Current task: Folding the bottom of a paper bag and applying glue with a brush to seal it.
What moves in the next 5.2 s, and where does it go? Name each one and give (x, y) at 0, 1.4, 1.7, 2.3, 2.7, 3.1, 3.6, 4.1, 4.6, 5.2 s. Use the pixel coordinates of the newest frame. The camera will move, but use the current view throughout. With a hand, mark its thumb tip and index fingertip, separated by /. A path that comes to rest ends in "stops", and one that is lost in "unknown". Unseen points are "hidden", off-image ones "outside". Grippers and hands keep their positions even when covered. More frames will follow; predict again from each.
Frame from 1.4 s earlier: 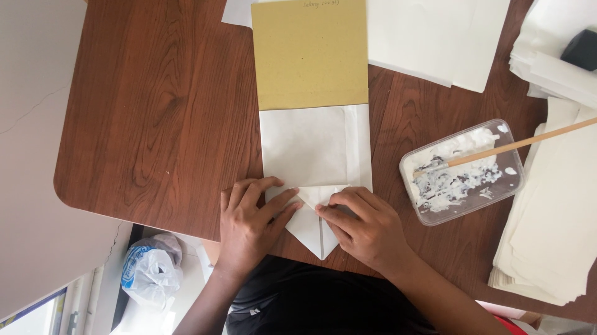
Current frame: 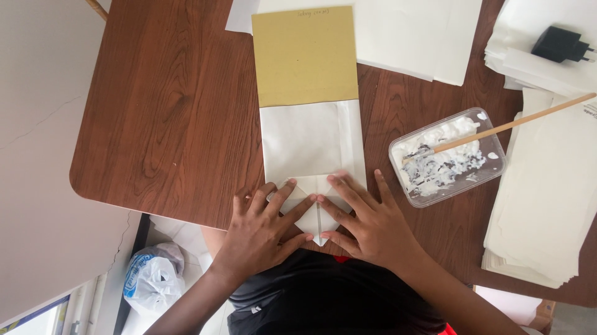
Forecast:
left hand: (313, 237)/(315, 196) (313, 180)/(310, 184) (310, 158)/(310, 158) (304, 151)/(307, 140) (287, 170)/(286, 171) (286, 173)/(286, 170) (282, 176)/(282, 175) (279, 177)/(281, 173) (281, 196)/(287, 180) (303, 220)/(303, 187)
right hand: (319, 235)/(315, 196) (346, 179)/(342, 170) (347, 179)/(343, 167) (344, 167)/(345, 170) (338, 169)/(333, 168) (319, 183)/(316, 167) (313, 161)/(306, 161) (312, 192)/(310, 195) (315, 194)/(307, 196) (323, 204)/(313, 199)

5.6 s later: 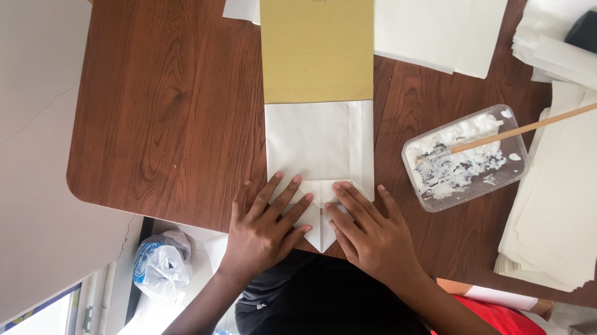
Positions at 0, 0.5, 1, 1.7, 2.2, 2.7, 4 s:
white paper bag: (320, 167) (321, 169) (323, 173) (326, 187) (335, 201) (363, 184) (376, 141)
yellow cardboard template: (317, 48) (319, 51) (325, 56) (331, 80) (350, 94) (383, 65) (380, 33)
long wooden glue brush: (509, 133) (509, 133) (509, 133) (509, 133) (509, 133) (543, 125) outside
left hand: (313, 223)/(312, 195) (312, 227)/(310, 193) (313, 225)/(312, 199) (323, 278)/(324, 214) (308, 232)/(317, 214) (420, 214)/(444, 156) (429, 172)/(446, 129)
right hand: (334, 218)/(328, 207) (345, 214)/(351, 185) (346, 218)/(332, 196) (335, 253)/(327, 225) outside/(578, 185) (591, 117)/(578, 126) outside

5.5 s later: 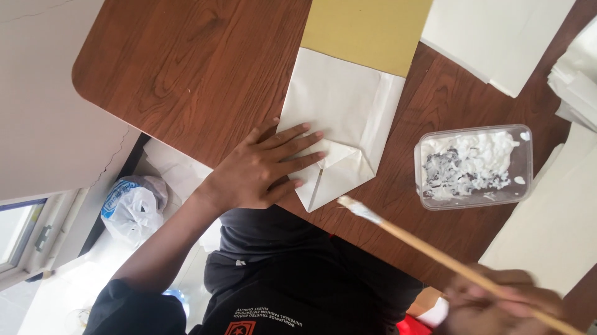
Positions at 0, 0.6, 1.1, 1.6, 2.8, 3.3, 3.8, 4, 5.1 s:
yellow cardboard template: (364, 26) (354, 33) (356, 33) (357, 35) (358, 38) (359, 39) (359, 39) (358, 39) (366, 29)
long wooden glue brush: (462, 270) (385, 273) (387, 273) (393, 272) (399, 268) (406, 276) (412, 272) (407, 271) (491, 268)
left hand: (305, 182)/(325, 155) (295, 180)/(321, 152) stops
right hand: (516, 298)/(511, 292) (402, 293)/(398, 281) (408, 293)/(398, 281) (414, 290)/(406, 277) (407, 277)/(398, 266) (426, 294)/(415, 281) (436, 301)/(431, 291) (425, 298)/(413, 280) (513, 283)/(501, 282)

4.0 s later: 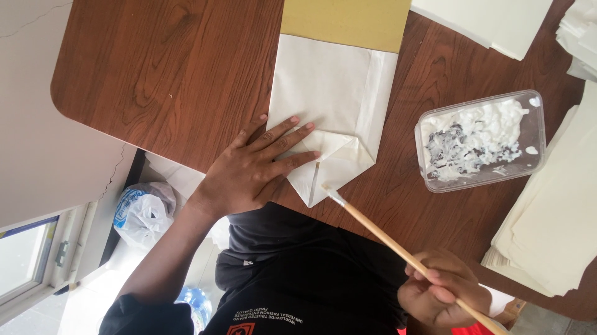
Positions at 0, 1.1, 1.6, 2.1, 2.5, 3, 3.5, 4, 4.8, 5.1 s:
yellow cardboard template: (344, 19) (351, 6) (345, 1) (327, 14) (332, 26) (329, 24) (331, 24) (329, 24) (329, 30) (330, 30)
long wooden glue brush: (420, 266) (507, 257) (575, 146) (547, 136) (530, 140) stops
right hand: (441, 288)/(428, 270) (536, 267)/(522, 265) outside/(596, 156) outside/(587, 173) (317, 223)/(323, 229) (304, 206)/(309, 215) (314, 207)/(309, 210) (309, 206)/(315, 208) (310, 204)/(310, 219) (309, 206)/(314, 213)

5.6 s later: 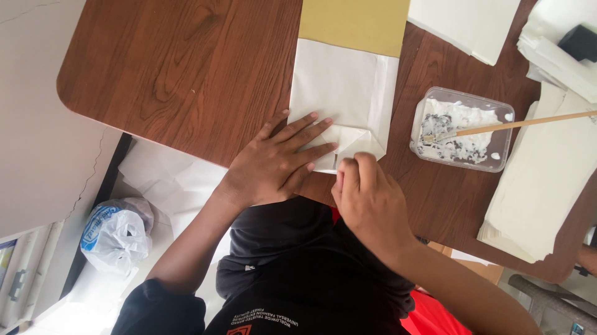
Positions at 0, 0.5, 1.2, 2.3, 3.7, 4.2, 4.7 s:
yellow cardboard template: (353, 19) (354, 14) (360, 13) outside outside outside outside
left hand: (314, 165)/(336, 145) (313, 164)/(335, 143) (314, 164)/(338, 144) (323, 163)/(334, 142) (319, 153)/(336, 139) (320, 150)/(338, 134) (324, 154)/(335, 137)
right hand: (345, 168)/(348, 172) (342, 203)/(352, 193) (334, 194)/(336, 199) (342, 143)/(347, 148) (352, 149)/(349, 146) (357, 186)/(361, 159) (325, 180)/(343, 135)

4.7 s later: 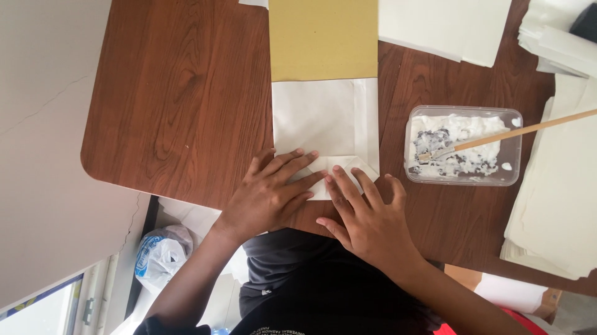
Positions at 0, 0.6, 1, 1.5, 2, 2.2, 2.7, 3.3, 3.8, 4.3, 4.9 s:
white paper bag: (326, 138) (324, 137) (325, 138) (326, 143) (331, 154) (331, 155) (336, 167) (329, 158) (330, 161) (337, 168) (387, 213)
yellow cardboard template: (324, 33) (324, 36) (326, 34) (327, 33) (337, 51) (338, 53) (343, 63) (329, 47) (329, 47) (307, 53) (279, 139)
left hand: (312, 193)/(320, 175) (316, 214)/(321, 173) (314, 223)/(318, 175) (317, 208)/(319, 168) (319, 194)/(321, 164) (317, 190)/(321, 168) (322, 220)/(322, 214) (327, 234)/(321, 216) (327, 234)/(320, 220) (312, 236)/(297, 211) (275, 191)/(244, 146)
right hand: (316, 218)/(326, 174) (311, 218)/(321, 177) (302, 226)/(301, 188) (328, 208)/(329, 180) (335, 193)/(341, 162) (338, 193)/(340, 173) (345, 208)/(337, 208) (378, 220)/(385, 205) (373, 214)/(386, 192) (368, 223)/(360, 199) (456, 251)/(453, 231)

